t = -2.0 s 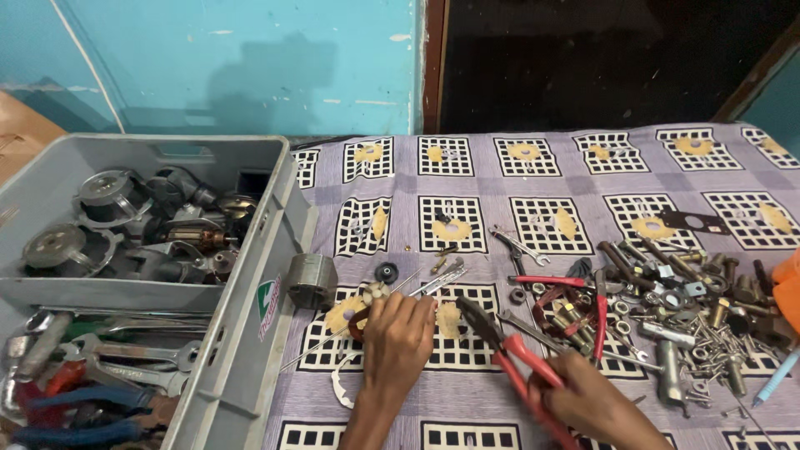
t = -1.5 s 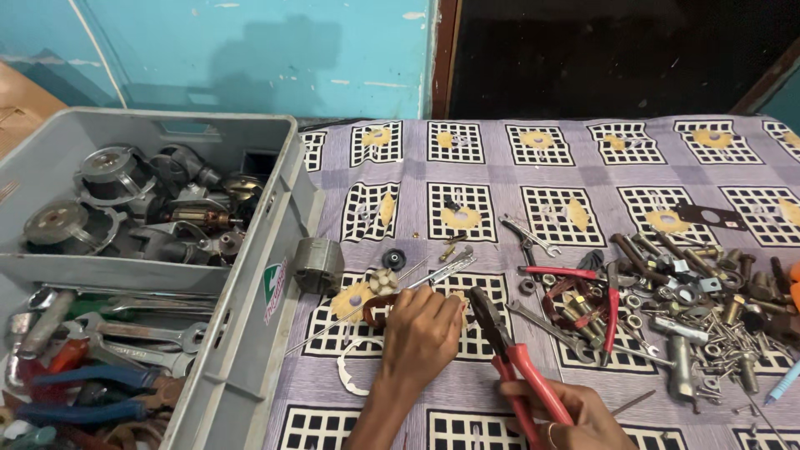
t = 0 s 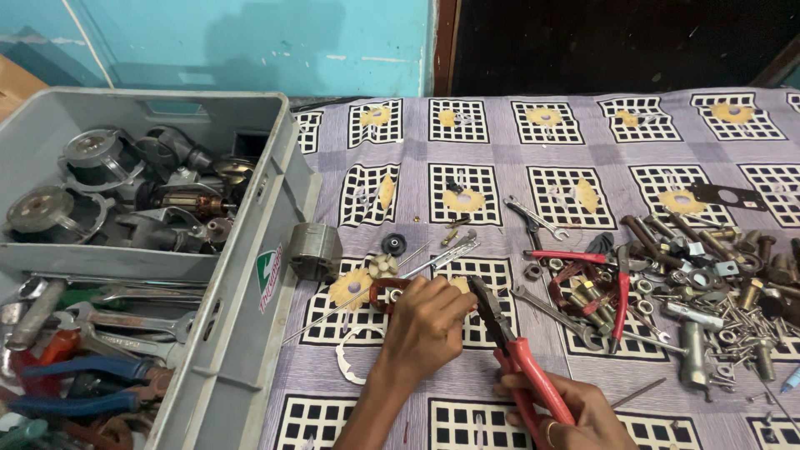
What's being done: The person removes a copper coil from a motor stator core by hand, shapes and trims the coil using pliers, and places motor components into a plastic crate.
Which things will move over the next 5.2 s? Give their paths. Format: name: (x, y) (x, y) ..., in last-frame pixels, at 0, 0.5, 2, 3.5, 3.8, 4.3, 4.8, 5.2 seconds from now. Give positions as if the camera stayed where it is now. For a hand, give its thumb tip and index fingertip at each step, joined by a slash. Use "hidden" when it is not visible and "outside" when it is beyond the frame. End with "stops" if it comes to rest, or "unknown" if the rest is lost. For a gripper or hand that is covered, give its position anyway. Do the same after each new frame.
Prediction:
large red-handled combination pliers: (515, 355) (516, 355) (528, 349) (523, 317) stops
copper wire coil: (384, 292) (385, 292) (387, 293) (444, 334) (437, 341) (464, 317) (479, 324) (492, 342)
left hand: (455, 307)/(470, 303) (450, 308)/(470, 302) (455, 308)/(471, 298) (454, 290)/(464, 300) (450, 283)/(460, 287) (482, 332)/(485, 289) (496, 345)/(503, 298) (502, 362)/(524, 307)
right hand: (557, 431)/(513, 381) (549, 433)/(514, 391) (553, 424)/(528, 386) (459, 338)/(452, 299) (461, 328)/(452, 322) (523, 292)/(513, 281) (553, 283)/(542, 273) (587, 268)/(572, 258)

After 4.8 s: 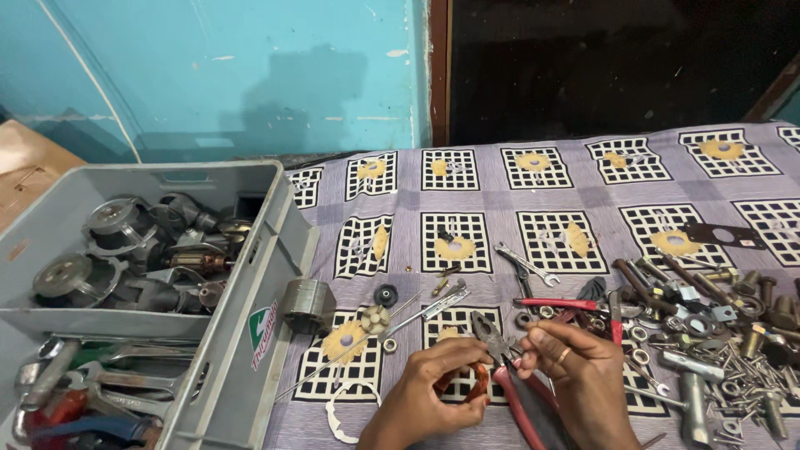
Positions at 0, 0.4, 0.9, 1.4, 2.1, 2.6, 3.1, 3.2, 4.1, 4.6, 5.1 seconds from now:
copper wire coil: (465, 381) (476, 401) (452, 367) (416, 369) (462, 358) (449, 374) (418, 334) (418, 333) (426, 332) (438, 333) (438, 341)
grey steel stator core: (308, 305) (308, 305) (308, 305) (308, 305) (308, 305) (308, 305) (303, 281) (303, 276) (295, 230) (165, 234) (214, 271)
left hand: (483, 403)/(488, 353) (487, 423)/(507, 364) (447, 362)/(463, 339) (397, 315)/(405, 344) (437, 340)/(438, 344) (409, 378)/(410, 362) (318, 311)/(331, 290) (322, 317)/(335, 294) (311, 263)/(305, 210) (189, 242)/(164, 212) (240, 288)/(215, 260)
right hand: (540, 336)/(529, 325) (571, 320)/(557, 310) (582, 311)/(568, 307) (595, 308)/(586, 300) (630, 324)/(655, 310) (455, 345)/(460, 329) (411, 361)/(410, 347) (410, 358)/(410, 346) (417, 356)/(419, 348) (423, 345)/(426, 345) (422, 341)/(425, 337)

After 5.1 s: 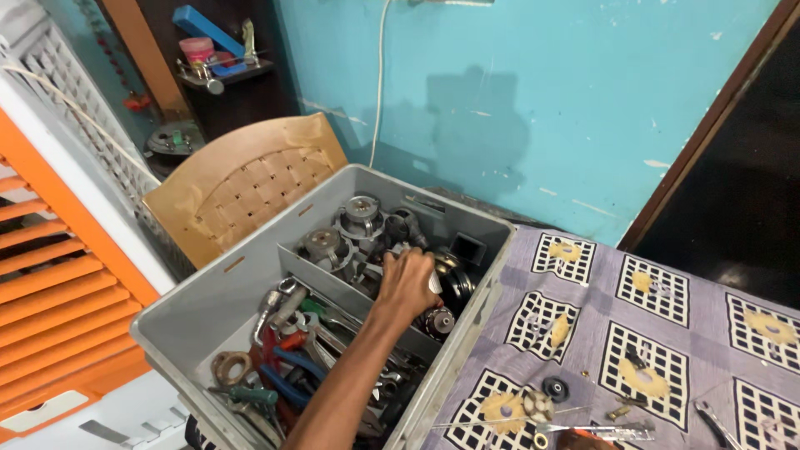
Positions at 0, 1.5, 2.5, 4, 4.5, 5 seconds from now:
grey steel stator core: (430, 279) (390, 234) hidden (384, 250) (388, 254) (388, 259)
left hand: (437, 299)/(428, 268) (405, 239)/(377, 220) (405, 258)/(402, 258) (382, 272)/(372, 264) (382, 282)/(374, 268) (378, 275)/(378, 266)
right hand: (558, 425)/(565, 424) (565, 393)/(570, 391) (405, 240)/(414, 255) (394, 273)/(412, 251) (399, 284)/(417, 270) (408, 288)/(412, 273)

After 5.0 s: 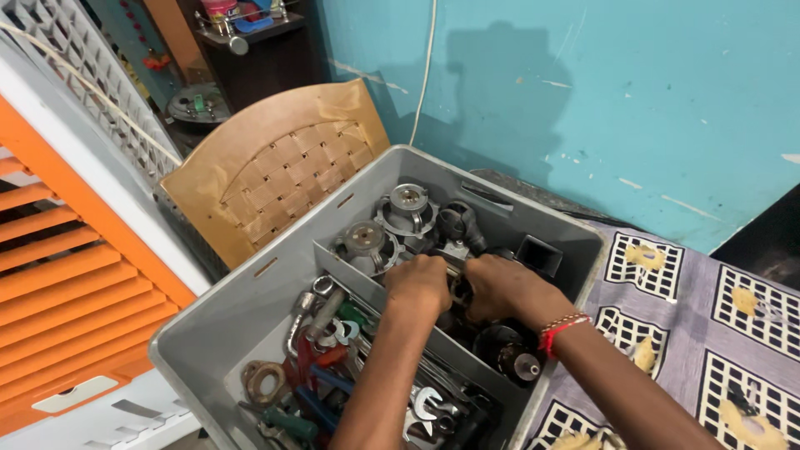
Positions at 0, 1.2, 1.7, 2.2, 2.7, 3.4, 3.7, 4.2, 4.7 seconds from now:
grey steel stator core: (455, 280) (457, 284) (461, 286) (472, 287) (457, 290) (501, 294) stops
left hand: (439, 294)/(437, 281) (442, 303)/(437, 285) (444, 304)/(435, 286) (443, 305)/(436, 287) (448, 309)/(438, 292) (427, 248)/(423, 241) (555, 349)/(550, 331) outside outside
right hand: (478, 315)/(480, 294) (476, 315)/(479, 294) (472, 319)/(478, 301) (478, 262)/(477, 252) (485, 300)/(470, 292) (540, 303)/(538, 286) (724, 440)/(712, 423) outside outside

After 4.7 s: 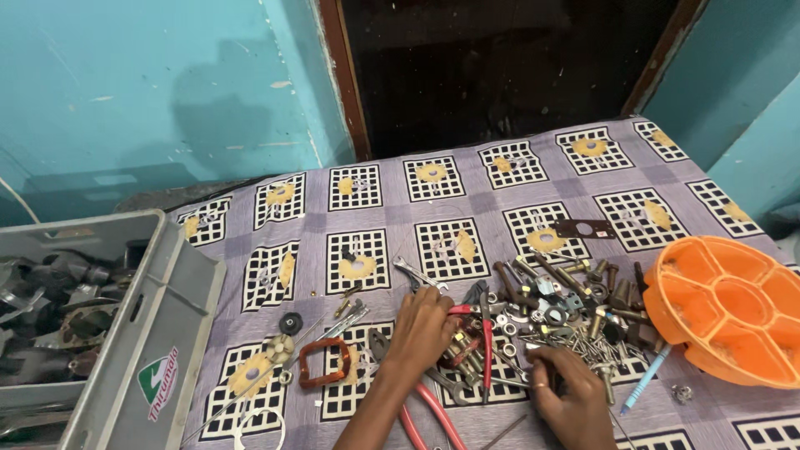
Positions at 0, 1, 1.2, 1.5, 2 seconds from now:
small red-handled cutting pliers: (480, 312) (389, 317) (386, 338) (409, 361) (407, 364)
left hand: (455, 322)/(449, 311) (370, 339)/(378, 330) (360, 355)/(365, 346) (386, 380)/(391, 368) (378, 385)/(381, 369)
right hand: (537, 368)/(536, 351) (497, 403)/(503, 380) (493, 402)/(498, 382) (501, 404)/(501, 379) (507, 411)/(513, 406)

